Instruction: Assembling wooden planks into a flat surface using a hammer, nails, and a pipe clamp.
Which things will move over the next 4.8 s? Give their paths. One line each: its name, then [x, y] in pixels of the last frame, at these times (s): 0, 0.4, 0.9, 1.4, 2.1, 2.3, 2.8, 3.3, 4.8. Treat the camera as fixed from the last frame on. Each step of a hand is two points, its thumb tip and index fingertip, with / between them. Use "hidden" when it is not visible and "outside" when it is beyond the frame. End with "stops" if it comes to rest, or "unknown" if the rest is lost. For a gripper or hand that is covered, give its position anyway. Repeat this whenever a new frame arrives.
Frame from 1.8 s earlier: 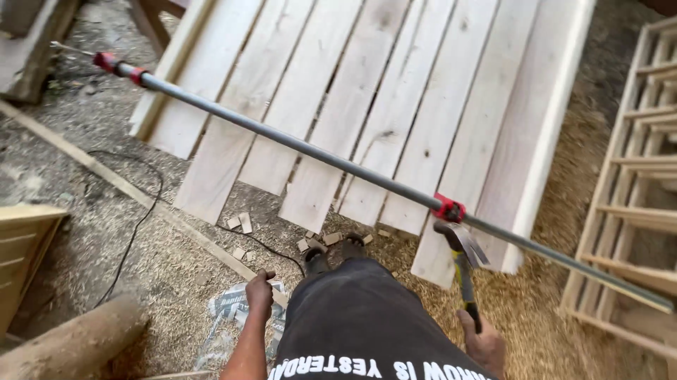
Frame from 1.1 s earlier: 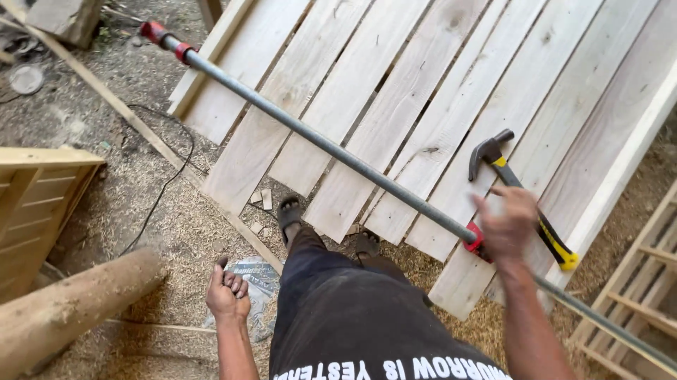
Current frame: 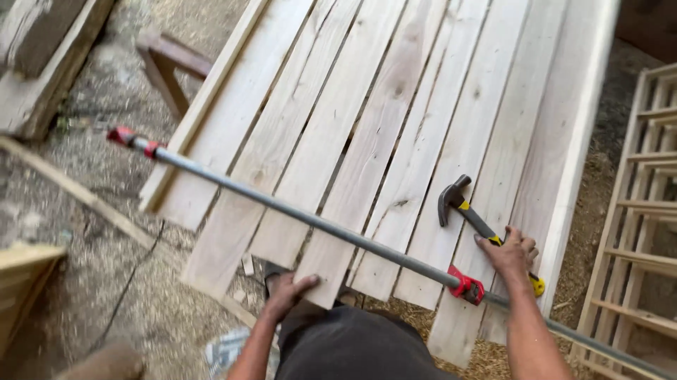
claw hammer with black and yellow handle: [487, 232] [490, 191] [497, 181] [505, 179] [512, 227] [518, 202] [518, 160] [474, 138] [511, 67]
left hand: [313, 276]/[309, 279] [282, 250]/[299, 256] [295, 261]/[309, 265] [300, 251]/[318, 264] [292, 257]/[311, 273] [291, 260]/[306, 262] [291, 262]/[312, 275] [283, 259]/[303, 272] [279, 270]/[301, 287]
right hand: [478, 237]/[508, 226] [492, 220]/[516, 215] [497, 211]/[520, 211] [499, 209]/[523, 205] [500, 259]/[511, 253] [517, 249]/[531, 244] [500, 228]/[505, 225] [493, 199]/[478, 204] [474, 142]/[457, 147]

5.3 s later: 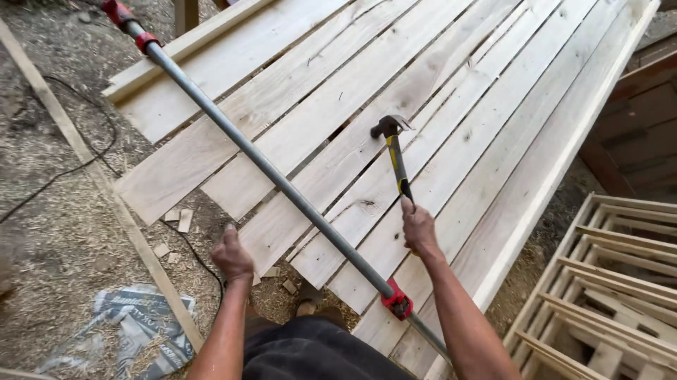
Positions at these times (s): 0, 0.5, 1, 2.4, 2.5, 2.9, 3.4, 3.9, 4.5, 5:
claw hammer with black and yellow handle: [400, 171] [324, 233] [200, 260] [317, 239] [314, 236] [266, 238] [254, 238] [295, 230] [351, 252] [341, 262]
handful of nails: hidden [243, 291] hidden [276, 294] [278, 293] [261, 296] hidden hidden hidden hidden
left hand: [228, 224]/[241, 248] [224, 267]/[237, 278] [232, 249]/[248, 256] [281, 272]/[298, 264] [282, 271]/[298, 265] [266, 277]/[285, 269] [247, 280]/[258, 281] [293, 310]/[287, 306] [306, 224]/[303, 224] [306, 221]/[302, 225]
right hand: [404, 200]/[406, 222] [318, 300]/[329, 296] [236, 316]/[245, 313] [288, 299]/[299, 290] [287, 298]/[299, 290] [272, 298]/[281, 288] [271, 309]/[277, 303] [294, 306]/[304, 303] [359, 295]/[356, 289] [349, 298]/[351, 299]

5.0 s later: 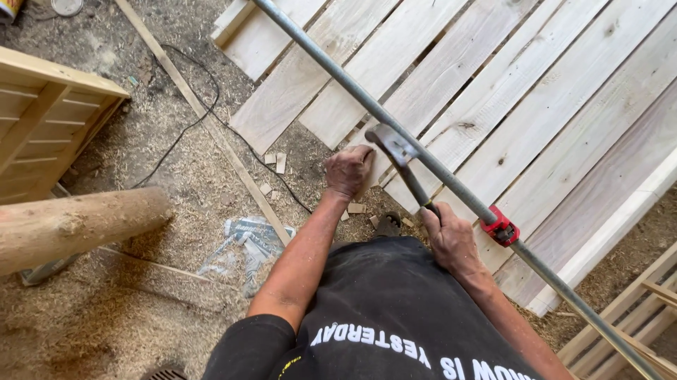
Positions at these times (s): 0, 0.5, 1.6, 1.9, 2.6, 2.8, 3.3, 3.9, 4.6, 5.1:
claw hammer with black and yellow handle: [411, 182] [454, 178] [386, 193] [516, 258] [408, 251] [412, 294] [413, 322] outside outside outside
left hand: [371, 149]/[367, 154] [310, 155]/[317, 163] [299, 169]/[309, 185] [300, 169]/[307, 186] [320, 182]/[328, 205] [301, 244]/[304, 267] [309, 260]/[292, 274] outside outside outside
right hand: [424, 213]/[425, 217] [454, 209]/[448, 214] [412, 224]/[418, 249] [441, 249]/[419, 245] [412, 292]/[419, 293] [411, 336]/[416, 328] [406, 359]/[408, 352] outside outside outside

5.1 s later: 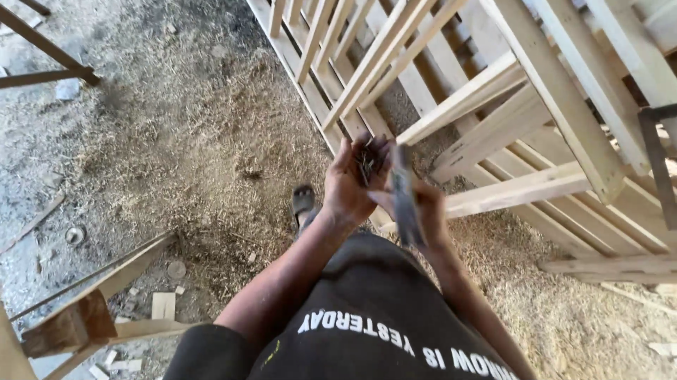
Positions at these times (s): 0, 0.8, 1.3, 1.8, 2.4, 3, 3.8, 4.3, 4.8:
claw hammer with black and yellow handle: [405, 201] [380, 135] [401, 118] [364, 109] outside outside outside outside outside
handful of nails: [366, 161] [368, 137] [369, 125] [344, 156] [317, 190] [390, 199] outside outside hidden
left hand: [340, 145]/[368, 138] [335, 122]/[367, 116] [331, 124]/[353, 107] [316, 115]/[328, 102] [301, 187]/[300, 176] [366, 192]/[370, 186] outside outside outside
right hand: [386, 202]/[397, 197] [364, 149]/[370, 149] [360, 131]/[361, 118] [344, 126]/[343, 120] outside outside outside unknown

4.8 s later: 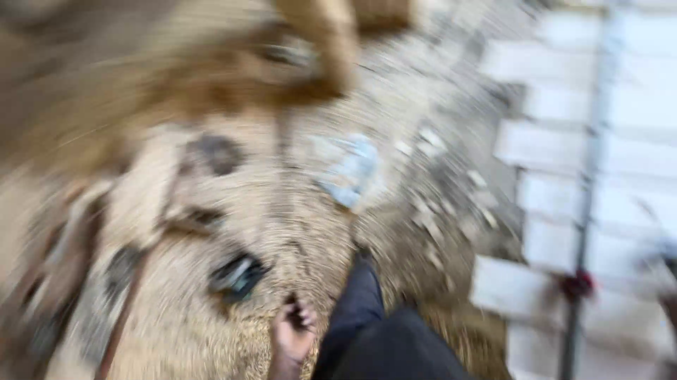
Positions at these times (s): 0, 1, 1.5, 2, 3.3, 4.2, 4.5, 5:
claw hammer with black and yellow handle: [658, 285] [604, 167] stops
long steel pipe clamp with red jaws: [590, 179] [590, 179] [590, 179] [590, 179] [521, 128] [492, 112] [499, 43] [483, 104]
left hand: [293, 305]/[297, 297] [324, 65]/[332, 69] outside outside outside outside outside outside
right hand: [649, 235]/[649, 240] [502, 200]/[511, 208] [495, 253]/[494, 256] [414, 66]/[412, 73] [439, 58]/[438, 67] [403, 75]/[397, 108] [401, 64]/[393, 91] [399, 64]/[393, 90]

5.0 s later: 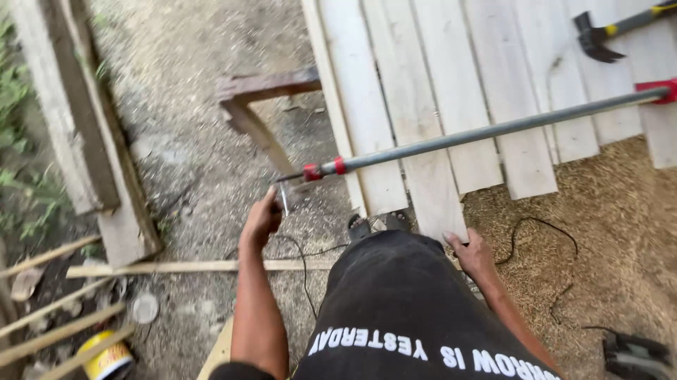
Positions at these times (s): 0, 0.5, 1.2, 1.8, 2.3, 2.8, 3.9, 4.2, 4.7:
long steel pipe clamp with red jaws: [548, 118] [529, 99] [560, 105] [570, 115] [550, 98] [551, 94] [578, 86] [582, 95] [578, 84]
left hand: [271, 188]/[279, 209] [267, 151]/[263, 151] [314, 152]/[318, 148] [320, 117]/[325, 130] [289, 132]/[295, 143] [288, 137]/[295, 150] [308, 159]/[319, 180] [311, 170]/[315, 177] [308, 178]/[310, 181]
right hand: [449, 232]/[467, 233] [437, 210]/[458, 205] outside outside [490, 100]/[500, 107] [469, 106]/[480, 113] [505, 97]/[512, 92] [510, 101]/[516, 98] [507, 97]/[514, 89]

